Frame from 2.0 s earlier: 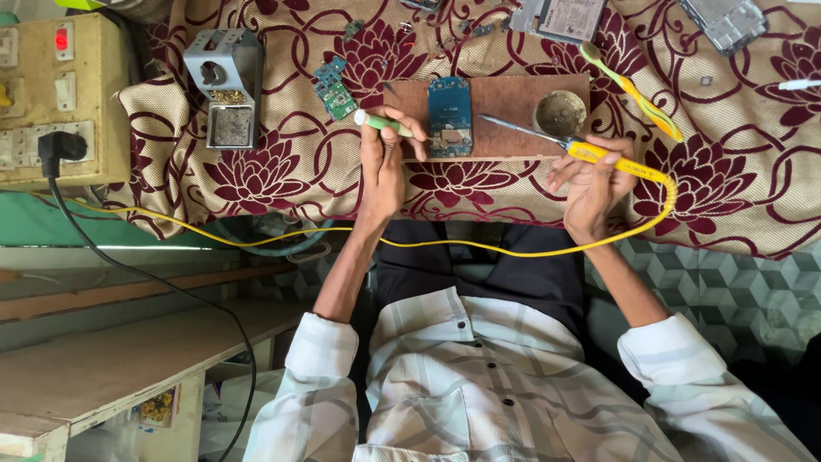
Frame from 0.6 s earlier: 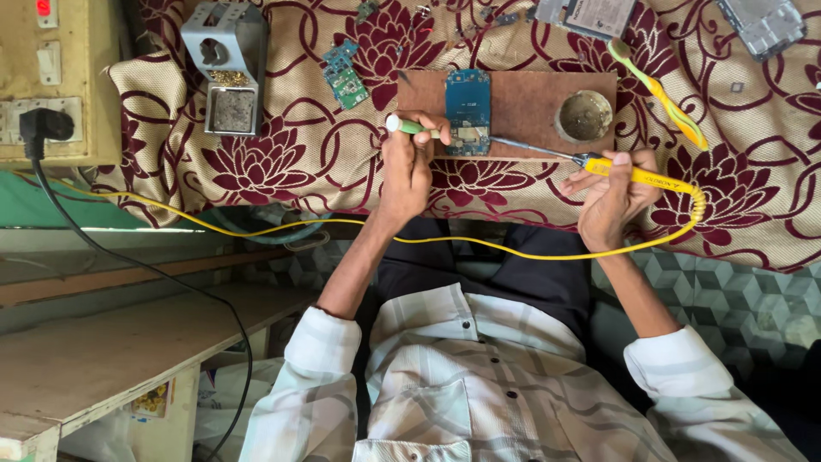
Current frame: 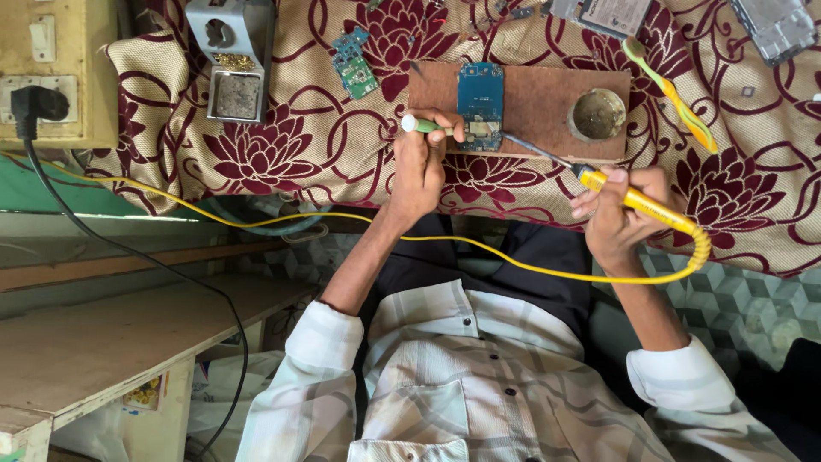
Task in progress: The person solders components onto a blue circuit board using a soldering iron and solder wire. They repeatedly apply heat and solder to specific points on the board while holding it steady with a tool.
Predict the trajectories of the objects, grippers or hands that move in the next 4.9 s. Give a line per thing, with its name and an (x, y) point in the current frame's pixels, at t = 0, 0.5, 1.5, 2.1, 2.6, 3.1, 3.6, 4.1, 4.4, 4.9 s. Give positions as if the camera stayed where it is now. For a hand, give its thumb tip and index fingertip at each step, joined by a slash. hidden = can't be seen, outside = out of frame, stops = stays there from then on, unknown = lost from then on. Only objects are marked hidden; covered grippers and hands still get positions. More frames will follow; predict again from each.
yellow soldering iron: (595, 181) (587, 171) (571, 97) (572, 89) (598, 112) (707, 161) (688, 148) (697, 162) (647, 171) (622, 161)
right hand: (617, 172)/(614, 181) (604, 158)/(607, 179) (561, 98)/(586, 114) (551, 89)/(581, 108) (577, 97)/(595, 125) (752, 148)/(734, 165) (729, 130)/(708, 159) (733, 150)/(727, 156) (655, 189)/(664, 168) (654, 153)/(638, 151)

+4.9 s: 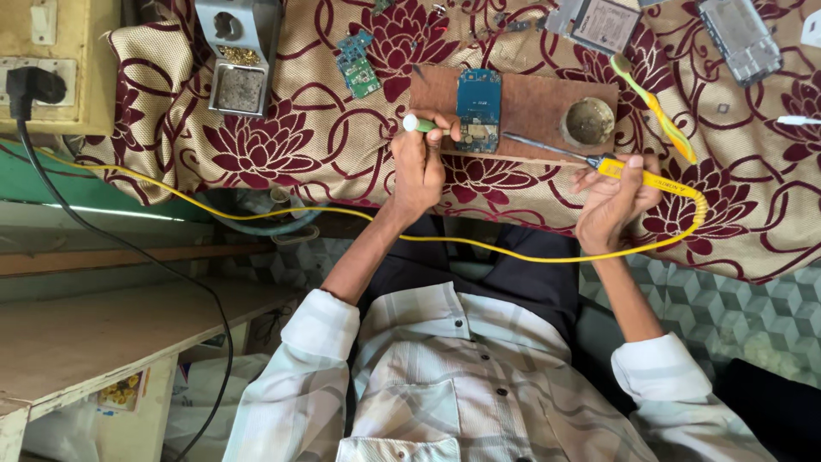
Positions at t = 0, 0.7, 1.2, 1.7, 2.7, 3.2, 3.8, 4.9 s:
yellow soldering iron: (612, 168) (603, 171) (603, 171) (603, 171) (587, 168) (574, 120) (582, 153) (693, 162)
right hand: (641, 160)/(626, 159) (627, 164)/(614, 166) (627, 162)/(613, 166) (628, 165)/(615, 170) (601, 152)/(607, 176) (554, 109)/(581, 141) (606, 130)/(612, 160) (731, 153)/(722, 166)

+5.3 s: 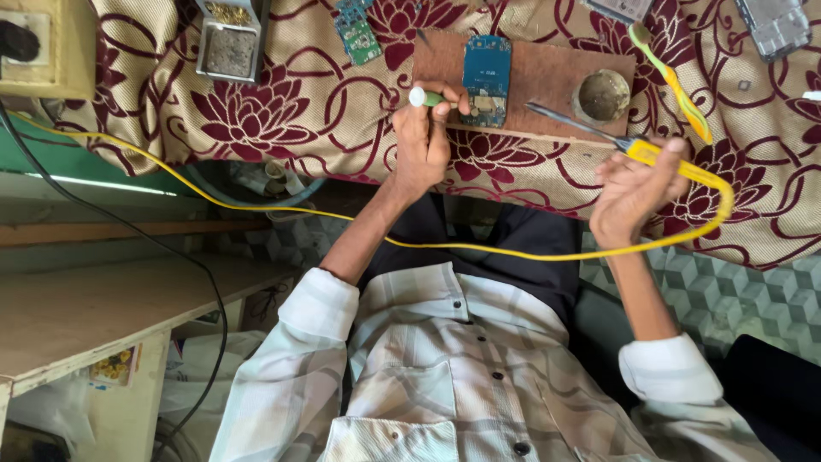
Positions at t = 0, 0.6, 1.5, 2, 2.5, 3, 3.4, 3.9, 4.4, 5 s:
yellow soldering iron: (643, 153) (616, 154) (612, 154) (592, 147) (571, 115) (576, 102) (582, 135) (582, 127) (685, 172) (692, 132)
right hand: (685, 148)/(662, 141) (644, 149)/(624, 144) (632, 145)/(629, 154) (607, 129)/(610, 158) (579, 95)/(595, 132) (584, 70)/(609, 115) (567, 115)/(576, 144) (564, 100)/(583, 142) (723, 168)/(706, 175) (729, 119)/(707, 143)

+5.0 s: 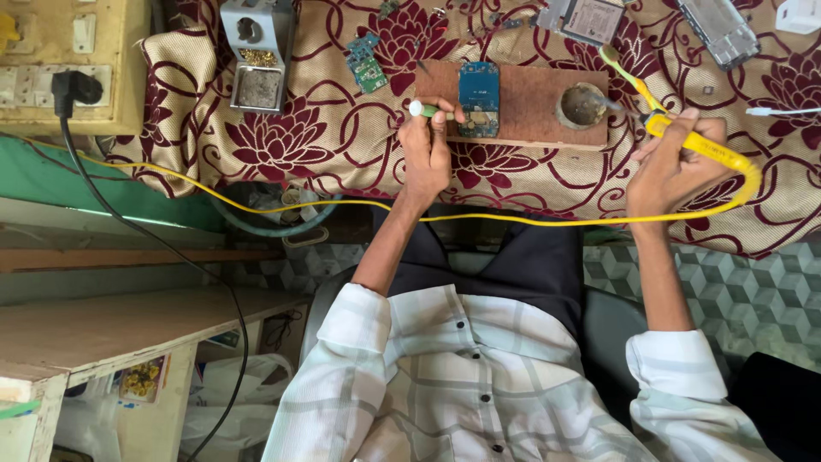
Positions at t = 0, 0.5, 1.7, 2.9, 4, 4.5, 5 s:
yellow soldering iron: (661, 127) (602, 158) (598, 150) (583, 158) (571, 149) (572, 152) (573, 137)
green screwdriver with white cap: (431, 112) (436, 111) (436, 112) (437, 116) (428, 96) (430, 95) (430, 102)
left hand: (440, 108)/(449, 112) (444, 108)/(452, 106) (445, 109)/(454, 107) (444, 112)/(453, 110) (429, 92)/(444, 92) (434, 93)/(447, 96) (436, 103)/(447, 103)
right hand: (690, 112)/(675, 136) (632, 150)/(607, 154) (623, 141)/(607, 142) (598, 147)/(591, 161) (588, 139)/(590, 157) (588, 138)/(594, 157) (583, 124)/(588, 141)

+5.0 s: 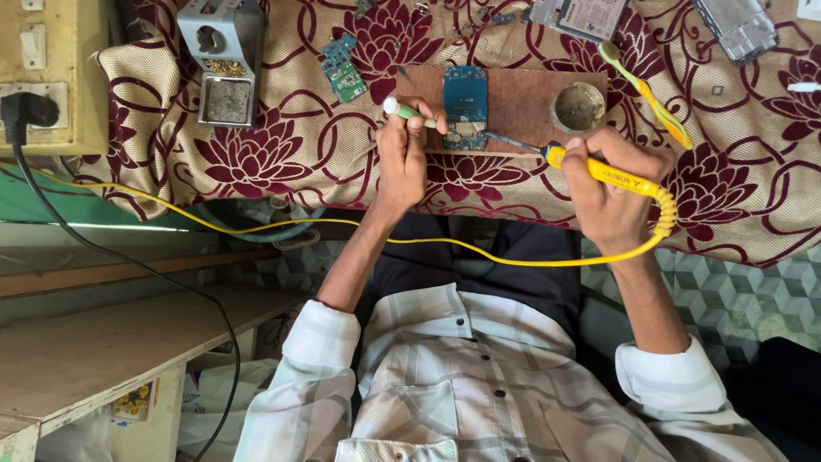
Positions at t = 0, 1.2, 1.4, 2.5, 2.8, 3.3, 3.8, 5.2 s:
yellow soldering iron: (562, 158) (580, 152) (579, 154) (565, 146) (572, 138) (567, 152) (577, 169) (580, 180)
green screwdriver with white cap: (409, 113) (414, 118) (412, 119) (414, 122) (415, 125) (413, 124) (413, 128) (414, 133)
right hand: (573, 144)/(579, 164) (604, 135)/(594, 154) (608, 135)/(594, 155) (587, 123)/(581, 153) (576, 107)/(586, 141) (557, 131)/(565, 159) (590, 165)/(586, 163) (591, 173)/(585, 179)

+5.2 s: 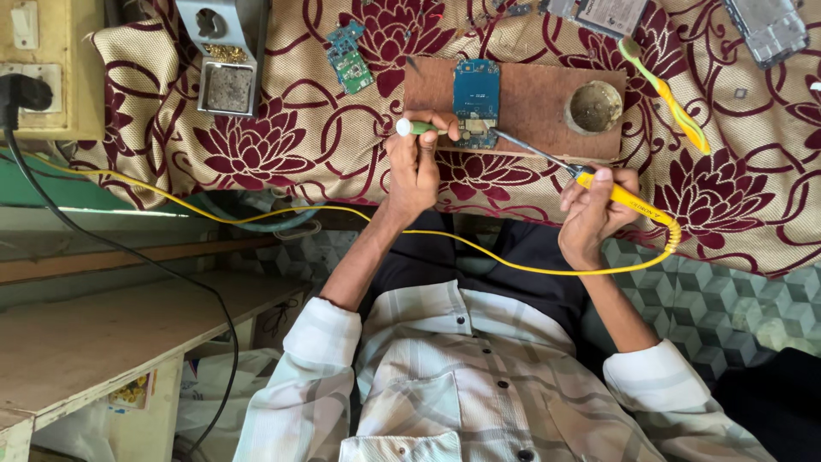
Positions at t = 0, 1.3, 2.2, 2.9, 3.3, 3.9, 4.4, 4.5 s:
yellow soldering iron: (590, 181) (571, 183) (563, 167) (562, 136) (565, 133) (590, 170) (589, 178) (586, 180)
right hand: (602, 174)/(595, 181) (581, 167)/(585, 183) (572, 153)/(580, 158) (553, 119)/(565, 116) (569, 113)/(583, 116) (617, 156)/(609, 168) (610, 163)/(600, 179) (609, 165)/(599, 179)

